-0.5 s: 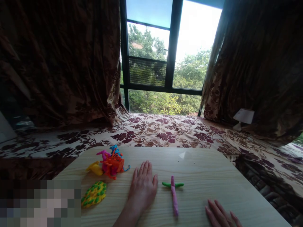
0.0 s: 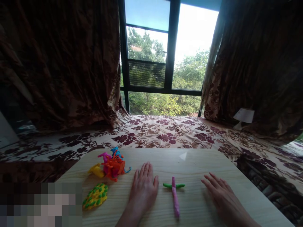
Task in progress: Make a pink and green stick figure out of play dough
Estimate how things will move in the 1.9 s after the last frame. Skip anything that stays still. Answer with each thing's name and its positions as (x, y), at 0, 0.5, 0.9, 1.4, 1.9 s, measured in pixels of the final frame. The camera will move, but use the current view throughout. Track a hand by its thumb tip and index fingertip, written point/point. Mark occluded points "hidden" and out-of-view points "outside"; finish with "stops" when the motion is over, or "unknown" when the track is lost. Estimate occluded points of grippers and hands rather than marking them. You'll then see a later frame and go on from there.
right hand: (218, 195)/(202, 181) (203, 186)/(198, 176) (206, 207)/(201, 188) (212, 198)/(207, 182) (207, 187)/(204, 174)

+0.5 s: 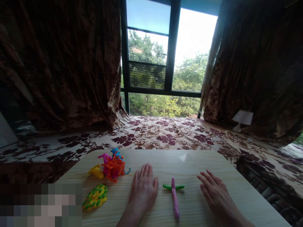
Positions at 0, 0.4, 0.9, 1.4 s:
right hand: (203, 187)/(198, 178) (205, 209)/(201, 189) (211, 199)/(206, 183) (207, 189)/(204, 175)

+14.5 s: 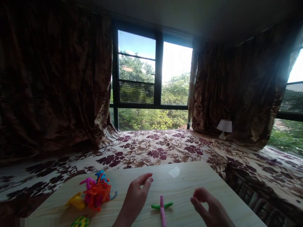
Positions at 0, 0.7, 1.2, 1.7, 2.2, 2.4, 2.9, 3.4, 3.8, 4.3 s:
left hand: (151, 178)/(153, 175) (162, 193)/(163, 187) (157, 189)/(156, 183) (152, 188)/(151, 183) (157, 192)/(158, 183) (157, 191)/(159, 185) (159, 192)/(161, 190) (155, 189)/(159, 184) (155, 187)/(155, 182) (159, 192)/(160, 186)
right hand: (195, 199)/(195, 203) (164, 184)/(166, 185) (168, 185)/(166, 181) (164, 199)/(163, 201) (162, 194)/(160, 198) (162, 197)/(159, 197) (161, 198)/(159, 198) (161, 197)/(158, 196) (161, 195)/(160, 199) (163, 196)/(160, 198)

